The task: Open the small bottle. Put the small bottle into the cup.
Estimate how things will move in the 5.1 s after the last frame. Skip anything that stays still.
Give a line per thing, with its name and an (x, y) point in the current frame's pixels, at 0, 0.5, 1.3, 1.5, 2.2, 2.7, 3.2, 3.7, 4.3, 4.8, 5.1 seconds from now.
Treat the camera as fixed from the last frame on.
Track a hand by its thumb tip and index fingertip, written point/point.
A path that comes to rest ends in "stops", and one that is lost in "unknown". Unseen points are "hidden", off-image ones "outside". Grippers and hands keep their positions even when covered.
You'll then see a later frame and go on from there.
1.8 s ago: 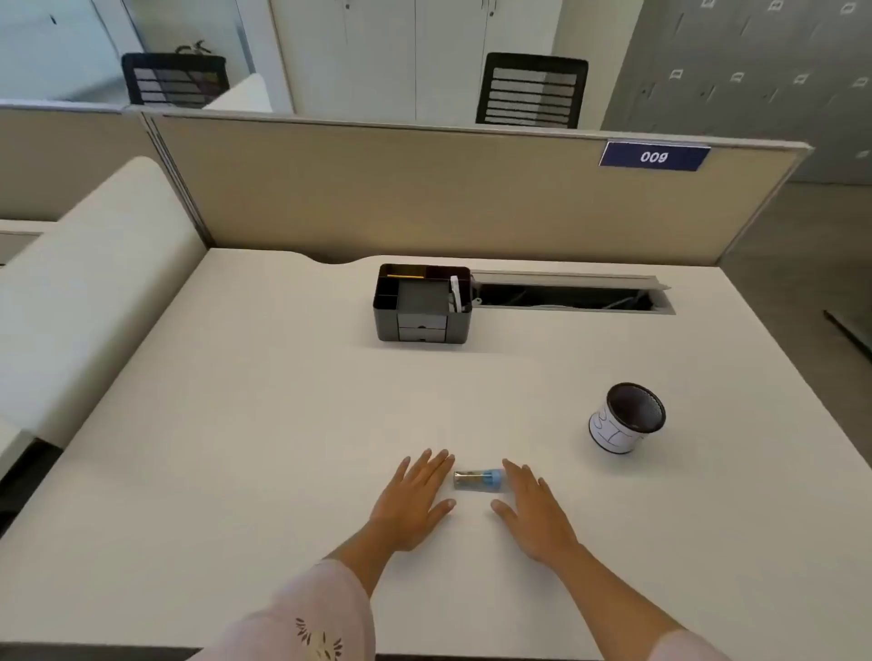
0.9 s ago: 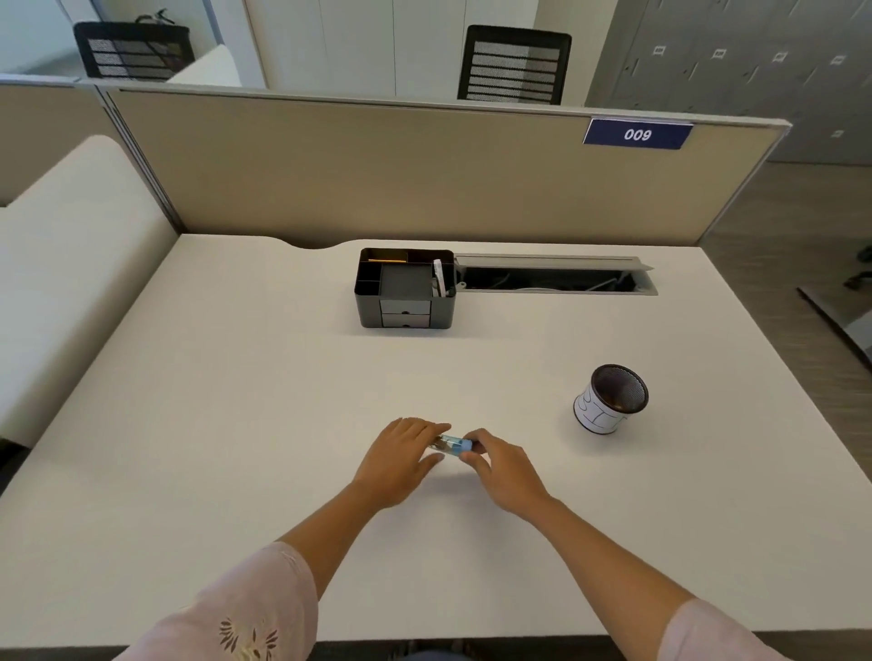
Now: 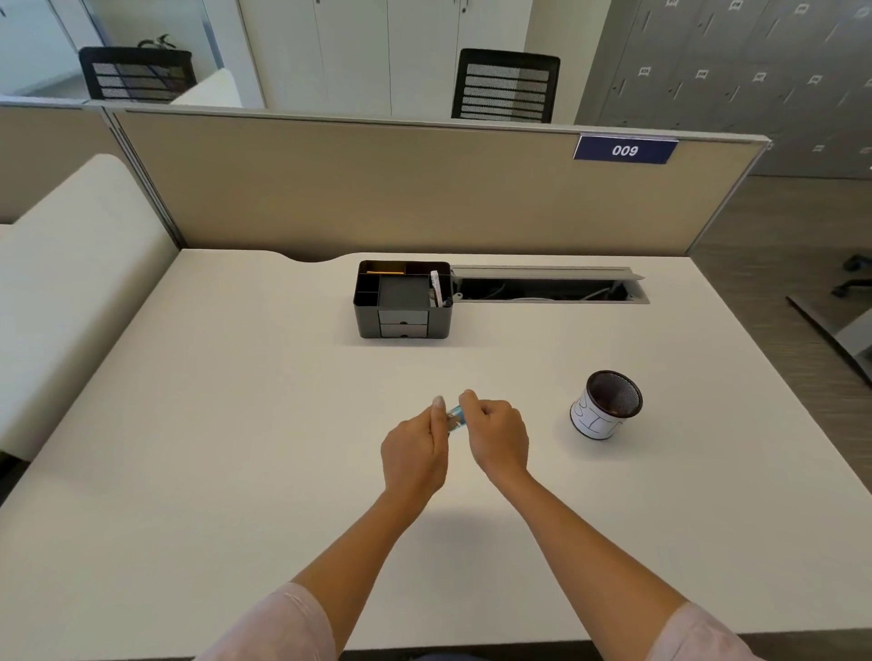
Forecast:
small clear blue bottle: (452, 420) (451, 420) (408, 416) (407, 421) (435, 385) (557, 367) (644, 401) (629, 398) (631, 376) (524, 403) (498, 430)
blue bottle cap: (463, 414) (461, 413) (462, 464) (459, 465) (458, 455) stops
left hand: (433, 400)/(446, 433) (434, 406)/(436, 434) (403, 415)/(414, 431) (403, 421)/(412, 433) (429, 384)/(449, 391) (540, 386)/(534, 377) (580, 449)/(594, 398) (576, 448)/(598, 399) (577, 441)/(588, 391) (456, 436)/(454, 412) (469, 471)/(464, 434)
right hand: (467, 394)/(469, 438) (462, 390)/(483, 427) (467, 474)/(456, 460) (465, 476)/(455, 457) (465, 401)/(444, 415) (567, 380)/(552, 380) (634, 405)/(641, 397) (633, 400)/(626, 387) (646, 375)/(645, 367) (544, 402)/(537, 403) (518, 431)/(511, 432)

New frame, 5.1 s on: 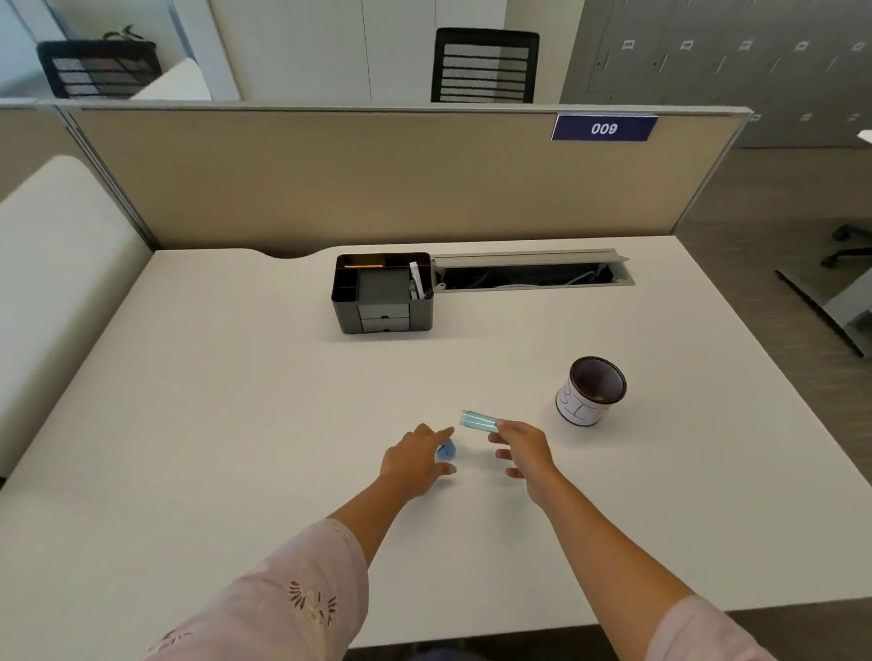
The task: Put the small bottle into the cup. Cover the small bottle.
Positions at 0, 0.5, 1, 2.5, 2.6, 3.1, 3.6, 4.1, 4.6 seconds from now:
small clear blue bottle: (481, 423) (475, 422) (430, 408) (425, 404) (424, 403) (425, 395) (424, 398) (421, 397) (407, 383)
blue bottle cap: (446, 450) (419, 426) (385, 411) (396, 395) (397, 393) (401, 391) (398, 397) (400, 392) (387, 377)
left hand: (454, 465)/(449, 427) (429, 430)/(417, 426) (382, 405)/(382, 403) (390, 385)/(399, 388) (390, 385)/(399, 388) (395, 389)/(403, 378) (391, 387)/(399, 393) (397, 390)/(402, 380) (390, 373)/(388, 365)
right hand: (501, 422)/(494, 424) (495, 424)/(487, 424) (453, 407)/(447, 407) (434, 419)/(439, 401) (435, 416)/(439, 400) (450, 394)/(443, 397) (435, 408)/(433, 389) (443, 390)/(431, 397) (427, 376)/(415, 386)

